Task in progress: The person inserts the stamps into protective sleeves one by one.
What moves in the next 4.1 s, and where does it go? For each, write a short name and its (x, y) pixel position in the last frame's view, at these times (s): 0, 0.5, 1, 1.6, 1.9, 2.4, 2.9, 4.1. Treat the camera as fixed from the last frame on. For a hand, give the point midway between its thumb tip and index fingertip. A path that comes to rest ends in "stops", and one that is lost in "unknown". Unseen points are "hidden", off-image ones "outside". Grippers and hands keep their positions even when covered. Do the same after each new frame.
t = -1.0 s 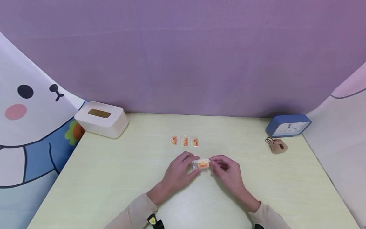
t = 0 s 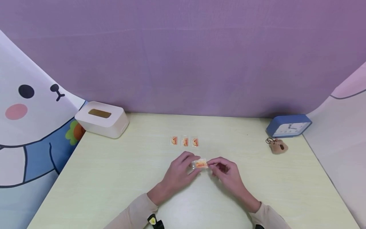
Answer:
orange and white stamp: (201, 163) (200, 162) (202, 165) (202, 168) (204, 167) (203, 167) (205, 167) (210, 146)
clear plastic sleeve: (198, 164) (199, 163) (200, 165) (202, 168) (203, 167) (203, 167) (204, 167) (210, 146)
left hand: (199, 165) (199, 164) (202, 166) (203, 168) (201, 167) (200, 166) (201, 169) (201, 180)
right hand: (208, 166) (208, 165) (207, 165) (206, 168) (207, 166) (206, 166) (207, 165) (212, 144)

